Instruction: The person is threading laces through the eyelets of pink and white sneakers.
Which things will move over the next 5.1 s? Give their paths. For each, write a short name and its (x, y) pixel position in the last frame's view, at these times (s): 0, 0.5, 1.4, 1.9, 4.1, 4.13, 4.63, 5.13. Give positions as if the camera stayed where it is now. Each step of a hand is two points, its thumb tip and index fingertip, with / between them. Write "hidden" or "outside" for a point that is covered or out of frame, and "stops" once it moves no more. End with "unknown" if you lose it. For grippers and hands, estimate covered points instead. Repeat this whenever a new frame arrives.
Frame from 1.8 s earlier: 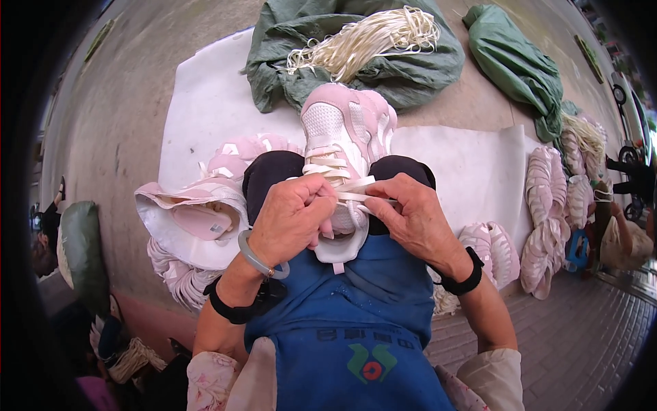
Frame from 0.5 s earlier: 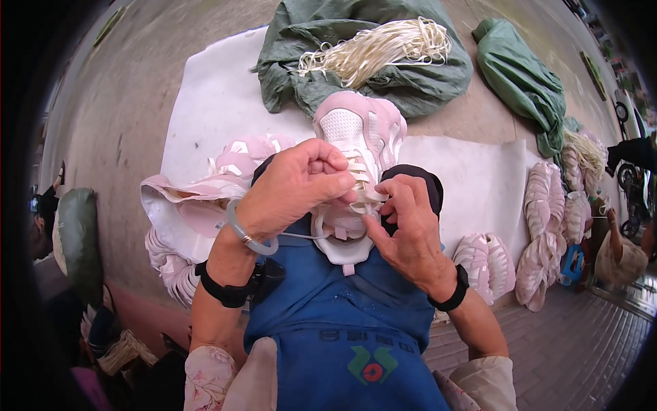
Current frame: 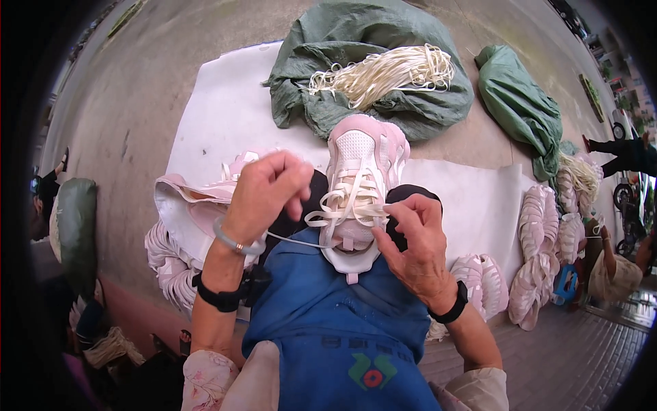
pink and white sneaker upper: (356, 195) (355, 197) (339, 216) (254, 245) hidden hidden hidden hidden
pink and white sneaker upper: hidden hidden (171, 269) (172, 254) (357, 206) (360, 203) (358, 195) (347, 176)
left hand: (310, 177)/(308, 181) (351, 283)/(351, 260) (317, 286)/(320, 265) (190, 247)/(190, 240) (312, 232)/(322, 217) (319, 231)/(328, 210) (324, 225)/(349, 188) (356, 221)/(360, 188)
right hand: (380, 232)/(389, 204) (382, 203)/(390, 174) (357, 251)/(348, 240) (236, 297)/(228, 281) (359, 254)/(379, 216) (359, 254)/(380, 216) (368, 229)/(381, 210) (389, 214)/(390, 190)

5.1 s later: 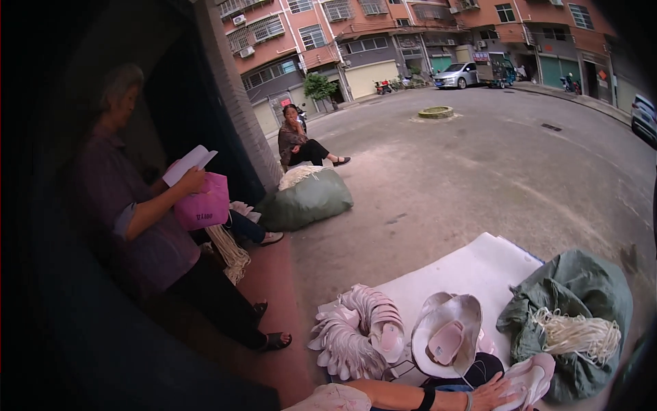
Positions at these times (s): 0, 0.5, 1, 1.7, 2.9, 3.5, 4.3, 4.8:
pink and white sneaker upper: (524, 382) (529, 367) (526, 391) (508, 397) (505, 397) (511, 400) (494, 402) (494, 402)
left hand: outside/(515, 396) outside/(524, 402) outside (492, 400)/(499, 391) (474, 401)/(502, 387) (463, 400)/(490, 384) outside outside/(443, 410)
right hand: outside/(526, 408) (523, 410)/(534, 395) outside/(532, 409) outside/(529, 407) outside/(523, 407) outside/(527, 407) outside outside

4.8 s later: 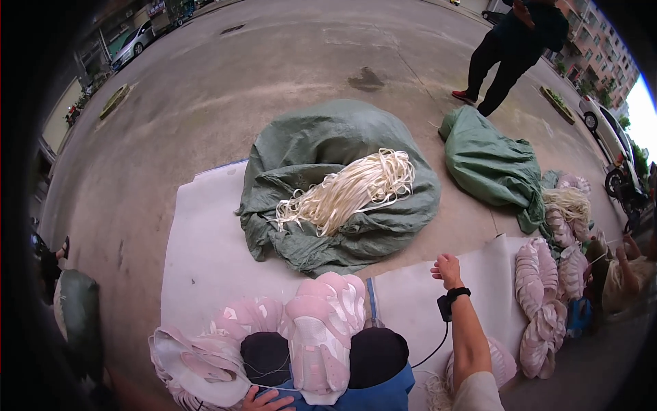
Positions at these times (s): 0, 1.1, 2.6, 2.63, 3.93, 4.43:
bundle of cream shoelaces: (351, 189) (353, 200) (210, 396) (209, 391) hidden outside
right hand: (435, 255)/(435, 255) (389, 201)/(398, 187) unknown

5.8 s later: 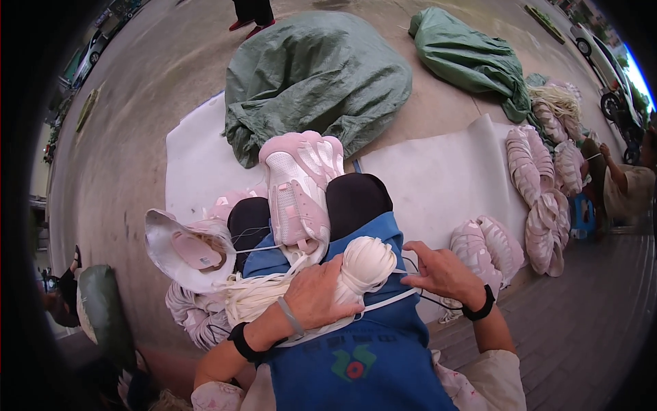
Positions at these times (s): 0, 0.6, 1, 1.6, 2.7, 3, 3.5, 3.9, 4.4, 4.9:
bundle of cream shoelaces: (313, 286) (319, 284) (311, 274) (206, 268) (240, 252) (229, 273) (230, 266) (258, 274) (263, 276) (268, 289)
left hand: (362, 304)/(342, 257) (361, 292)/(341, 265) (314, 288)/(327, 243) (179, 259)/(209, 232) (227, 245)/(239, 212) (209, 281)/(251, 253) (208, 265)/(243, 229) (242, 272)/(269, 237) (295, 289)/(271, 243) (306, 298)/(281, 253)
right hand: (406, 280)/(409, 265) (460, 220)/(467, 229) (422, 273)/(426, 281) (353, 292)/(356, 290) (319, 367)/(321, 360) (292, 274)/(290, 263) (254, 297)/(256, 280) (267, 276)/(270, 226) (298, 250)/(296, 225) (306, 263)/(292, 251)

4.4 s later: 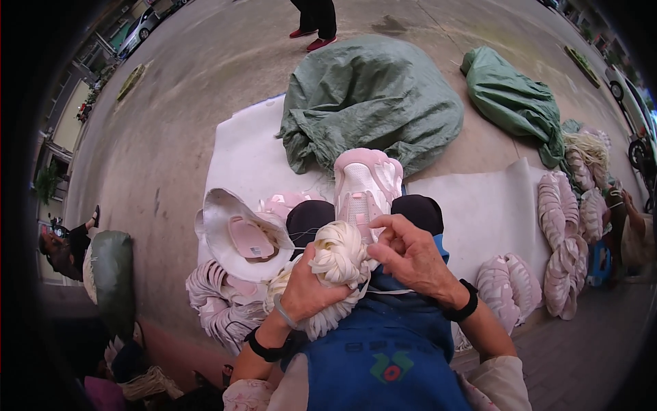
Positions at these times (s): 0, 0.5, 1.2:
bundle of cream shoelaces: (328, 272) (333, 284) (323, 290)
left hand: (356, 289)/(337, 244) (363, 299)/(348, 254) (372, 291)/(358, 249)
right hand: (371, 251)/(371, 230) (379, 264)/(371, 250) (396, 262)/(397, 266)

